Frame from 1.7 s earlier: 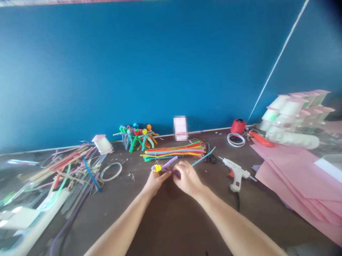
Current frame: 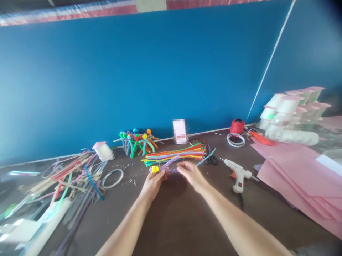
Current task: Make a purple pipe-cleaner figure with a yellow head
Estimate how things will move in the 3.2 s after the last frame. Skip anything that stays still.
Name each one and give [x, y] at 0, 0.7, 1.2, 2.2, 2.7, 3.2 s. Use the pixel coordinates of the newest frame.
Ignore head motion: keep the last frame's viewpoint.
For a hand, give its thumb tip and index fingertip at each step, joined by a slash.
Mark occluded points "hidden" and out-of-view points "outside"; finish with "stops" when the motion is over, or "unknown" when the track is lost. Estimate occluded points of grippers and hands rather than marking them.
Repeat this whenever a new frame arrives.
purple pipe-cleaner figure with yellow head: [162, 169] [165, 164] [165, 167] [169, 177] [161, 169] [159, 166]
left hand: [165, 170]/[167, 168] [149, 165]/[166, 164] [165, 170]/[167, 167] [167, 176]/[171, 175] [161, 170]/[162, 168] [155, 167]/[159, 166]
right hand: [178, 168]/[177, 167] [179, 167]/[178, 170] [175, 174]/[175, 174] [178, 174]/[178, 174] [213, 145]/[215, 141] [204, 150]/[205, 151]

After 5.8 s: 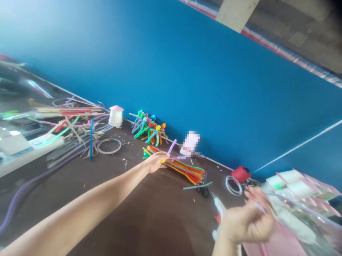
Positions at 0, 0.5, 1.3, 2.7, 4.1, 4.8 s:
purple pipe-cleaner figure with yellow head: [168, 157] [162, 164] [165, 176] [167, 188] [161, 187] [158, 181]
long purple pipe cleaner: [297, 209] [225, 178] [212, 205] [205, 217] [201, 208] [193, 199]
left hand: [171, 155]/[169, 157] [163, 160]/[164, 162] [167, 173]/[171, 171] [169, 176]/[171, 172] [170, 179]/[170, 179] [165, 174]/[163, 173]
right hand: [256, 203]/[258, 189] [210, 181]/[205, 171] [179, 176]/[177, 174] [177, 179]/[174, 177] [174, 181]/[170, 181] [210, 188]/[209, 189]

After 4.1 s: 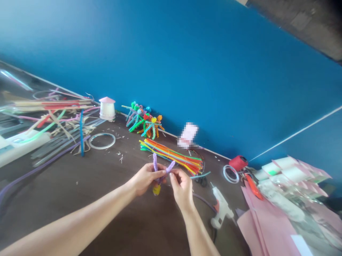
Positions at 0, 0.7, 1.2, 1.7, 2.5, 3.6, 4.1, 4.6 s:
purple pipe-cleaner figure with yellow head: [159, 180] [155, 174] [153, 170] [154, 171] [156, 174] [155, 177] [153, 173] [155, 176]
long purple pipe cleaner: [200, 198] [192, 190] [188, 180] [191, 184] [181, 187] [194, 193] [186, 194] [183, 210]
white hot glue gun: [222, 206] [222, 206] [222, 206] [236, 213] [187, 173] [168, 170] [225, 190] [219, 197]
left hand: [168, 171]/[168, 172] [162, 167]/[161, 166] [157, 161]/[157, 160] [159, 163]/[158, 163] [162, 166]/[159, 167] [160, 167]/[158, 168] [160, 165]/[158, 165] [164, 170]/[163, 170]
right hand: [172, 173]/[168, 174] [209, 179]/[208, 179] [216, 213]/[218, 219] [223, 224]/[226, 221] [186, 188]/[190, 180] [170, 192]/[174, 178] [219, 195]/[221, 195] [202, 193]/[202, 189]

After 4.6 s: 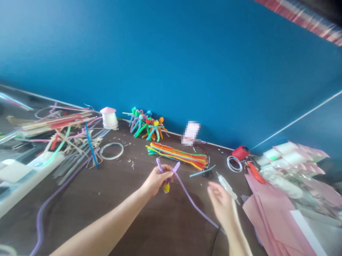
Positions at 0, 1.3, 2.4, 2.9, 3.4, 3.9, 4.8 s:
purple pipe-cleaner figure with yellow head: [166, 179] [167, 182] [172, 179] [175, 181] [175, 181] [173, 179] [172, 178]
long purple pipe cleaner: [196, 206] [207, 217] [214, 225] [207, 229] [209, 231] [211, 232] [216, 235]
left hand: [174, 173]/[172, 173] [177, 178]/[176, 178] [173, 179]/[177, 180] [174, 178]/[177, 182] [174, 179]/[179, 181] [173, 178]/[177, 179] [176, 179]/[176, 180]
right hand: [210, 189]/[209, 184] [179, 181]/[178, 183] [177, 180]/[176, 182] [176, 178]/[175, 181] [178, 177]/[177, 180] [178, 180]/[178, 181] [178, 182]/[175, 183]

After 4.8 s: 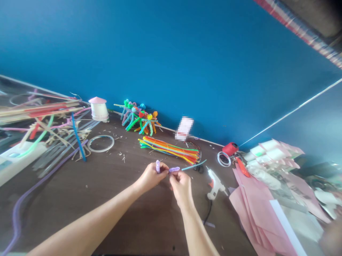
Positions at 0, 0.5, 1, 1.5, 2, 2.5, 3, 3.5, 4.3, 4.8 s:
purple pipe-cleaner figure with yellow head: [165, 171] [165, 171] [164, 170] [159, 168] [155, 168] [155, 172] [161, 171] [165, 175] [165, 165] [164, 168]
long purple pipe cleaner: [204, 222] [204, 223] [204, 222] [180, 187] [185, 208] [178, 206] [183, 203] [205, 151] [196, 155] [184, 153]
left hand: [168, 171]/[168, 173] [166, 172]/[168, 173] [167, 170]/[169, 170] [166, 166]/[166, 167] [163, 160]/[161, 162] [165, 171]/[166, 174] unknown
right hand: [170, 174]/[167, 176] [170, 174]/[167, 175] [169, 175]/[167, 173] [177, 185]/[174, 181] [203, 187]/[202, 185] [170, 174]/[165, 169] [168, 173]/[168, 176] [171, 172]/[172, 177] [174, 170]/[173, 172] [170, 172]/[169, 176]

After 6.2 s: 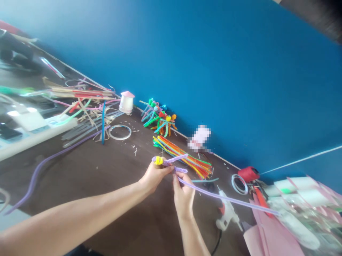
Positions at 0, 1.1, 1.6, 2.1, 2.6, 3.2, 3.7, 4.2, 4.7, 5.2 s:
purple pipe-cleaner figure with yellow head: [167, 163] [174, 174] [173, 172] [172, 173] [174, 176] [173, 181] [174, 186] [174, 184] [172, 172] [171, 168]
long purple pipe cleaner: [222, 197] [211, 179] [212, 168] [212, 160] [202, 160] [198, 165] [203, 163] [209, 170] [220, 192] [221, 212]
left hand: [174, 167]/[168, 167] [178, 182]/[172, 179] [179, 183]/[176, 178] [172, 161]/[175, 171] [176, 182]/[173, 179] [176, 191]/[173, 186] [175, 198]/[176, 195] [179, 194]/[180, 194] [178, 175]/[177, 177] [177, 171]/[178, 170]
right hand: [175, 174]/[172, 173] [180, 179]/[179, 177] [179, 178]/[177, 176] [181, 179]/[179, 180] [181, 180]/[180, 179] [181, 189]/[180, 190] [180, 190]/[181, 188] [182, 185]/[183, 184] [183, 176]/[181, 175] [181, 176]/[178, 175]

